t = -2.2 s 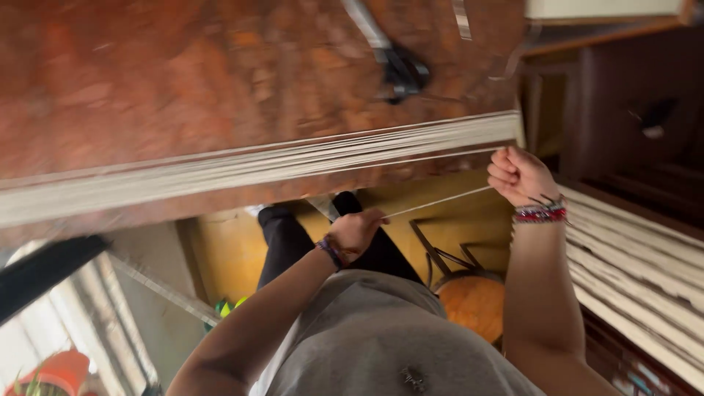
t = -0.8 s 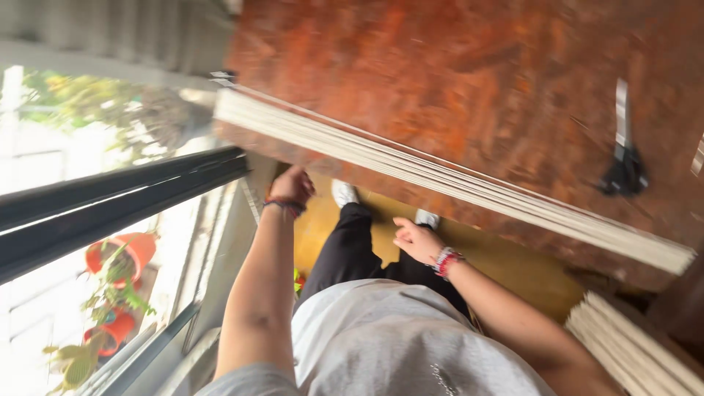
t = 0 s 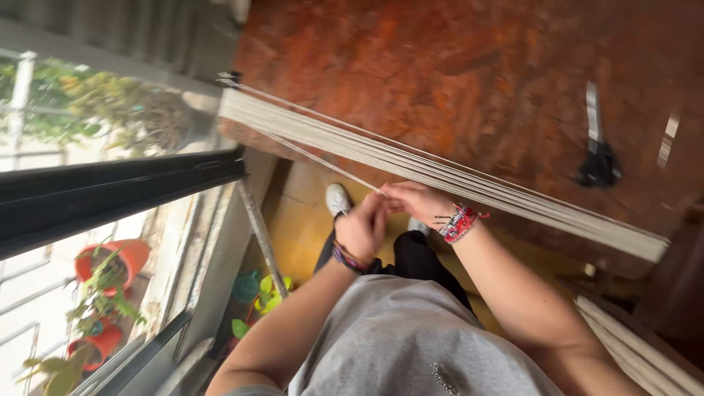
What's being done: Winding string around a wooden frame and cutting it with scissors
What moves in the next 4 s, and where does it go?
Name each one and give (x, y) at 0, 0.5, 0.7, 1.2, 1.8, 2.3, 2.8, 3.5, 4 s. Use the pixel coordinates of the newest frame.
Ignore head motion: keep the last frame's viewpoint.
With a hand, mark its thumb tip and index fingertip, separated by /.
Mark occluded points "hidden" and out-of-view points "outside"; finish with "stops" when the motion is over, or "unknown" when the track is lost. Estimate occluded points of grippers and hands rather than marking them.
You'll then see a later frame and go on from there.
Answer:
black-handled scissors: (596, 145) (596, 145) (596, 145) (596, 145) (594, 135) (452, 143) (293, 127) (324, 100) (343, 84)
single strand of white string: (336, 168) (591, 262) (618, 299) (528, 259) (435, 217) (333, 186) (228, 122) (227, 129) hidden
left hand: (385, 208)/(384, 206) (516, 277)/(521, 268) (541, 288)/(539, 276) (526, 269)/(521, 265) (417, 210)/(412, 220) (304, 178)/(305, 183) (215, 116)/(223, 110) (213, 129)/(219, 111) (219, 119)/(218, 111)
right hand: (386, 188)/(373, 196) (616, 275)/(611, 278) (668, 284)/(661, 287) (504, 271)/(503, 265) (573, 170)/(596, 150) (473, 180)/(469, 144) (310, 152)/(310, 120) (236, 97)/(244, 101) (375, 95)/(351, 73)

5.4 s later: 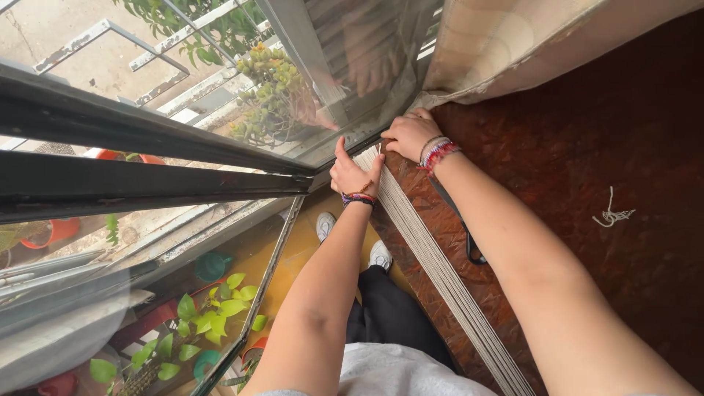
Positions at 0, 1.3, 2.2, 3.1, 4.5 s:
black-handled scissors: (462, 223) (462, 223) hidden (472, 215) outside
bundle of white string: (435, 264) (423, 254) (395, 264) (413, 280) (515, 386)
black binder clip: (386, 141) hidden (416, 143) stops
left hand: (382, 158)/(342, 139) (335, 153)/(357, 161) (305, 172)/(326, 173) (448, 317)/(435, 327) outside
right hand: (385, 147)/(384, 138) (359, 162)/(348, 161) (325, 191)/(321, 189) (477, 245)/(499, 218) outside

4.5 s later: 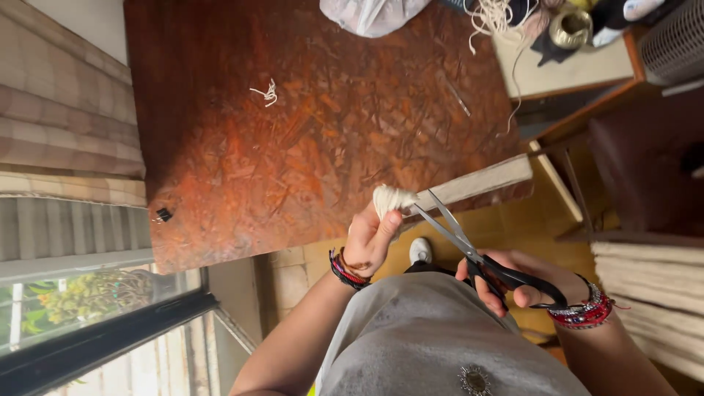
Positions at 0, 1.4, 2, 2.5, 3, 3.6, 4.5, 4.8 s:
black-handled scissors: (473, 255) (538, 188) (531, 186) (544, 188) (522, 188) (523, 189) (496, 173) (483, 175)
bundle of white string: (396, 204) (457, 162) (462, 174) (461, 171) (457, 169) (454, 169) (464, 172) (457, 174)
left hand: (394, 214)/(410, 206) (464, 166)/(460, 186) (477, 183)/(471, 183) (470, 178)/(457, 157) (468, 173)/(444, 147) (470, 176)/(446, 151) (485, 185)/(465, 166) (477, 187)/(458, 169)
right hand: (518, 298)/(462, 281) (598, 210)/(521, 215) (597, 208)/(519, 215) (609, 201)/(531, 218) (579, 208)/(510, 214) (588, 196)/(502, 218) (549, 188)/(483, 201) (510, 191)/(476, 201)

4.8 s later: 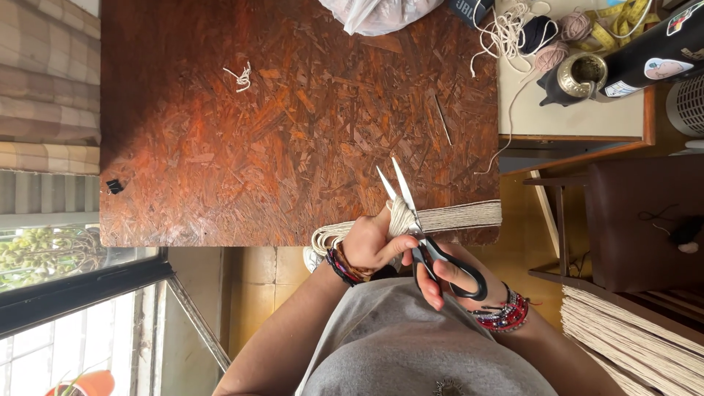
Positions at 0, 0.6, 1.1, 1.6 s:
black-handled scissors: (420, 234) (417, 234) (433, 282) (449, 278)
bundle of white string: (400, 221) (401, 224) (382, 218) (387, 225)
left hand: (415, 243)/(406, 214) (414, 243)/(406, 231) (354, 236)/(387, 223) (370, 253)/(399, 216)
right hand: (438, 263)/(407, 259) (429, 257)/(416, 269) (464, 322)/(427, 305) (480, 321)/(440, 303)

